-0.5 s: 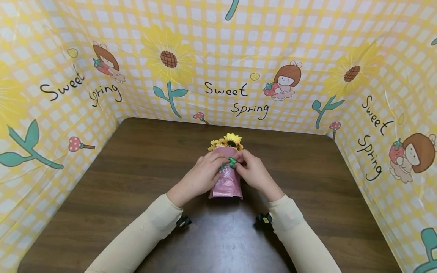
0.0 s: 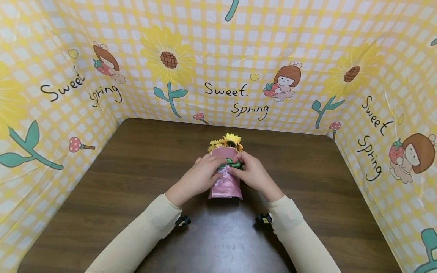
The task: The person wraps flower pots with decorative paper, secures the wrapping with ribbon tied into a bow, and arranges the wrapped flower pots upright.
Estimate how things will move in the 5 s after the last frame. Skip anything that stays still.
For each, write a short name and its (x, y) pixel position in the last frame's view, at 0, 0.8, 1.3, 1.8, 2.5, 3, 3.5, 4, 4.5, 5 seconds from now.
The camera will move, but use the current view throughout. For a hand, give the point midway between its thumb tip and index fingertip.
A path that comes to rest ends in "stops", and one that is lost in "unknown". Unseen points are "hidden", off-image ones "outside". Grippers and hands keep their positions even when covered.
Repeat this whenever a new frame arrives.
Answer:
left hand: (217, 167) (216, 168) (215, 168) (213, 165) (212, 162) stops
right hand: (225, 165) (231, 162) (231, 161) (231, 161) (233, 161) (233, 160) (237, 158) (238, 158) (237, 163) (240, 159)

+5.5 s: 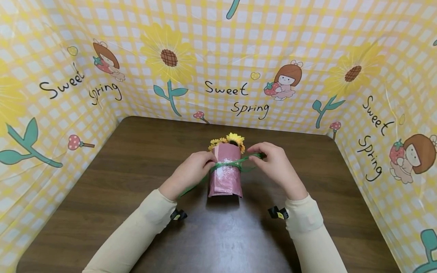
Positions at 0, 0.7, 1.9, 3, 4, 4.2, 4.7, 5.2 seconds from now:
right hand: (241, 156) (245, 157) (251, 162) (231, 165) (237, 164) (238, 165) (241, 166) (243, 166)

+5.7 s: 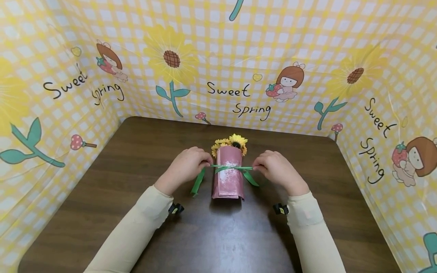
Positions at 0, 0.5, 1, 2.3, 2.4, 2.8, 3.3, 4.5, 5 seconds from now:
left hand: (204, 164) (203, 165) (211, 167) (210, 164) (211, 164) (211, 164) (212, 165) (213, 161) (214, 157)
right hand: (246, 169) (243, 168) (242, 167) (251, 158) (248, 155) (233, 137) (218, 126) (217, 163) (216, 162)

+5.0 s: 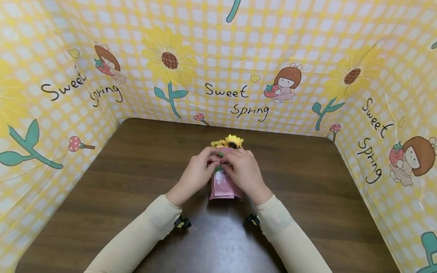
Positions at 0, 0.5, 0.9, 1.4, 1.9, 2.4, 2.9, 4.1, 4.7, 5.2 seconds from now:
left hand: (212, 157) (205, 156) (208, 163) (203, 154) (202, 153) (220, 183) (213, 166) (220, 158) (215, 161) (217, 162)
right hand: (214, 163) (216, 163) (218, 163) (220, 162) (221, 161) (221, 160) (222, 160) (222, 157) (223, 164) (224, 164)

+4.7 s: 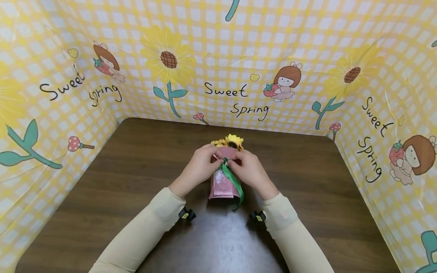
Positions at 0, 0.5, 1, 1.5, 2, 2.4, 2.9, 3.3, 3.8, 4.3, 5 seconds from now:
right hand: (223, 163) (224, 163) (221, 164) (221, 166) (223, 161) (225, 159) stops

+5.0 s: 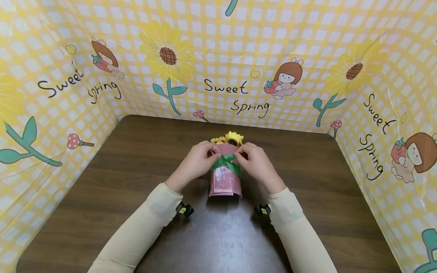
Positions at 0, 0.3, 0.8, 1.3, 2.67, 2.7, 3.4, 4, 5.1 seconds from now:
left hand: (213, 156) (212, 156) (210, 157) (209, 158) (207, 160) stops
right hand: (228, 156) (229, 155) (230, 154) (234, 156) (234, 157) (234, 157) (237, 159) stops

